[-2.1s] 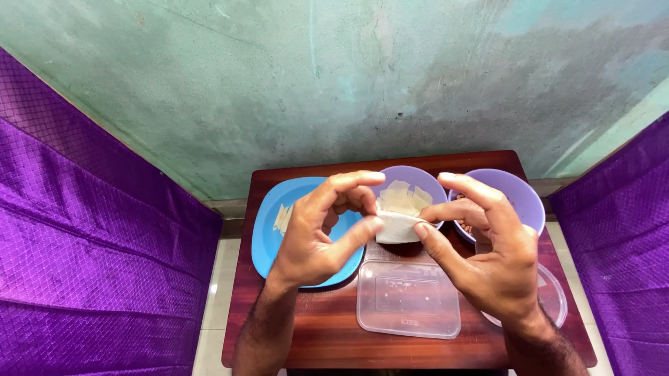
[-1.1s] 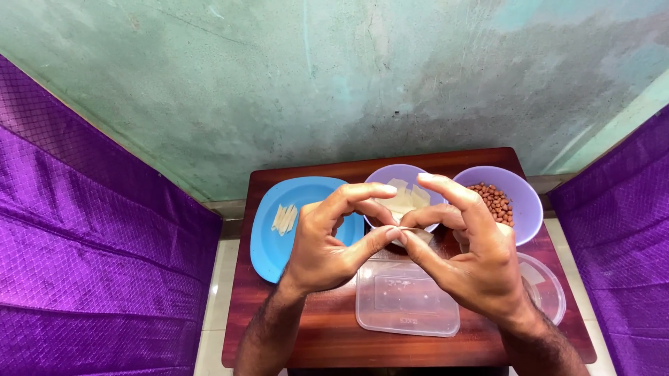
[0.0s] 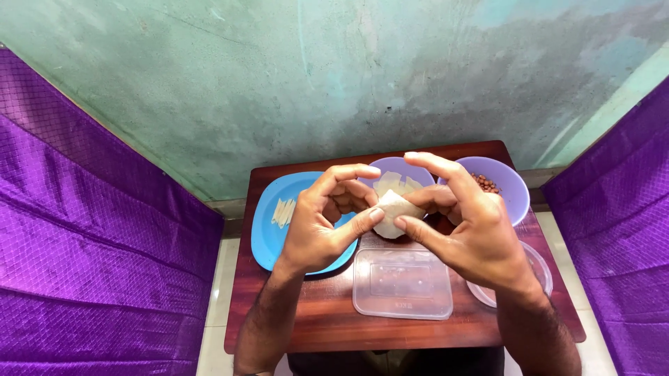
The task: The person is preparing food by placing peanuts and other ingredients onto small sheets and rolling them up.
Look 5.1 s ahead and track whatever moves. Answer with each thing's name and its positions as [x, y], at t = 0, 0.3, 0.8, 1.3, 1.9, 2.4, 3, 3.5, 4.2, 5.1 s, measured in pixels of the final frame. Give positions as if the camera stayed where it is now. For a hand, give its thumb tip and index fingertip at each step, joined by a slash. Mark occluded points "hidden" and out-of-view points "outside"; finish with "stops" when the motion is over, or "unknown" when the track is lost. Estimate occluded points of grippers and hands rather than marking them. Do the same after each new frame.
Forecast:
small white pastry sheet: [393, 214] [396, 224] [391, 290] [391, 295] [393, 287] [395, 277] stops
left hand: [382, 213]/[377, 175] [383, 248]/[376, 212] [385, 291]/[372, 252] [382, 289]/[379, 252] [409, 316]/[399, 274] [406, 319]/[396, 279] [403, 316]/[394, 280] [390, 303]/[394, 276] [394, 304]/[395, 283] [398, 308]/[398, 287]
right hand: [398, 223]/[410, 159] [402, 225]/[405, 170] [391, 287]/[365, 249] [399, 289]/[382, 251] [398, 288]/[396, 263] [398, 307]/[398, 279] [401, 302]/[400, 278] [400, 300]/[400, 276] [405, 307]/[403, 283] [477, 217]/[463, 200]

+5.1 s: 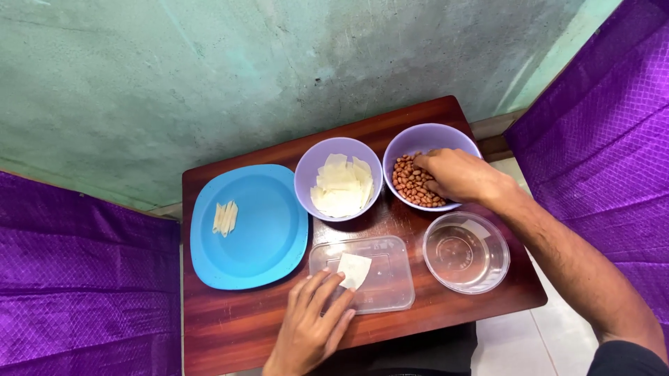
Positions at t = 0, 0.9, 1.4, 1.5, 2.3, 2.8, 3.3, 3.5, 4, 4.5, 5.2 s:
left hand: [353, 312]/[349, 290] [425, 194]/[427, 165] [421, 155]/[432, 151] [419, 157]/[431, 153] [418, 172]/[420, 160] [413, 171]/[422, 161] [410, 171]/[419, 162] [410, 171]/[418, 164] [428, 190]/[425, 179] [411, 166]/[409, 163] [344, 293]/[343, 286]
right hand: [432, 186]/[416, 168] [445, 151]/[445, 156] [454, 155]/[451, 152] [458, 159]/[453, 157] [441, 157]/[443, 156] [448, 160]/[446, 160] [445, 159]/[452, 166] [443, 162]/[450, 168] [442, 158]/[454, 161] [437, 146]/[443, 146] [386, 271]/[378, 265]

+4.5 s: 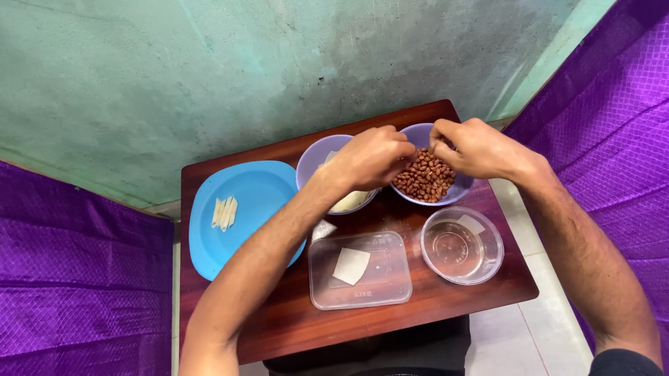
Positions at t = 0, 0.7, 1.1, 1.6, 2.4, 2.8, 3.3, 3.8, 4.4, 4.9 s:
left hand: [405, 167]/[404, 164] [340, 289]/[339, 282] [337, 297]/[334, 292] [337, 294]/[336, 291] [337, 294]/[337, 291] [337, 292]/[335, 288] [340, 291]/[338, 290] [339, 290]/[337, 289] stops
right hand: [430, 147]/[435, 148] [382, 263]/[375, 257] [348, 290]/[346, 285] [349, 289]/[344, 288] [344, 291]/[344, 291] [345, 287]/[346, 287] [347, 285]/[347, 285] [345, 293]/[344, 290] [345, 285]/[344, 284] [344, 284]/[342, 282]

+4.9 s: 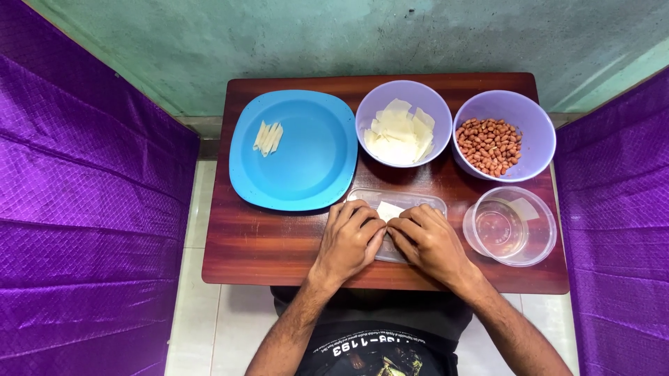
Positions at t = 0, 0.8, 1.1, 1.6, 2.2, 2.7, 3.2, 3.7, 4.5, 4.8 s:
left hand: [384, 228]/[382, 227] [384, 226]/[383, 225] [383, 225]/[382, 224] [384, 224]/[382, 222] [382, 224]/[382, 219] [381, 221]/[380, 220] [381, 219]/[381, 216] [381, 217]/[382, 212] [383, 214]/[378, 210] [386, 219]/[386, 205]
right hand: [391, 229]/[389, 226] [389, 227]/[393, 225] [389, 226]/[392, 225] [390, 224]/[392, 220] [391, 225]/[391, 220] [392, 224]/[391, 219] [394, 218]/[391, 214] [394, 218]/[391, 213] [395, 216]/[389, 207] [390, 220]/[391, 215]

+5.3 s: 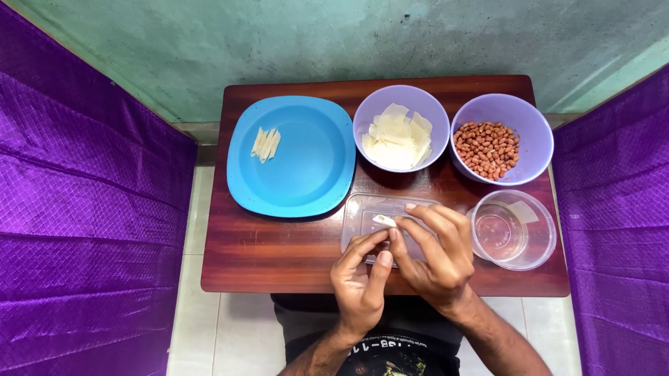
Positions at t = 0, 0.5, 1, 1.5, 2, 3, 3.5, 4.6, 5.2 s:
small white pastry sheet: [388, 221] [381, 235] [373, 234] [379, 237] [378, 237] [404, 247] [402, 245] [399, 245] [394, 238]
left hand: [387, 252]/[387, 233] [384, 255]/[383, 235] [371, 237]/[373, 230] [378, 240]/[380, 232] [373, 238]/[379, 234] [402, 247]/[405, 243] [399, 245]/[404, 243] [396, 244]/[399, 245] [393, 240]/[395, 234]
right hand: [394, 228]/[399, 220] [390, 248]/[391, 234] [389, 245]/[399, 233] [398, 251]/[409, 236] [452, 261]/[483, 232] [406, 313]/[410, 239] [402, 307]/[411, 239] [414, 303]/[431, 235] [401, 250]/[431, 230]

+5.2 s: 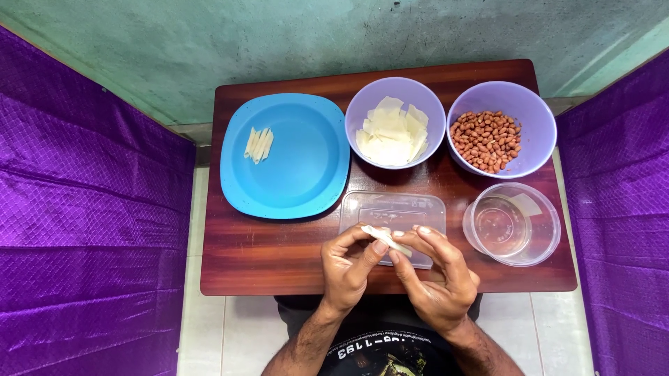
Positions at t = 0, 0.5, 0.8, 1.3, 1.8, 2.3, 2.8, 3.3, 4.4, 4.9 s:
small white pastry sheet: [387, 240] [385, 238] [384, 237] [377, 235] [377, 239] [373, 240] [375, 241] [374, 241] [374, 239] [370, 245]
left hand: [385, 243]/[388, 236] [385, 243]/[386, 236] [386, 243]/[388, 238] [379, 240]/[381, 235] [376, 242]/[381, 233] [376, 245]/[377, 243] [373, 243]/[379, 238] [372, 242]/[377, 235] [370, 243]/[373, 236] [363, 249]/[364, 241]
right hand: [393, 252]/[423, 231] [389, 253]/[416, 234] [387, 254]/[409, 231] [389, 258]/[410, 237] [393, 259]/[415, 233] [369, 283]/[381, 233] [372, 285]/[388, 239] [371, 286]/[383, 239] [380, 250]/[402, 231] [376, 258]/[401, 227]

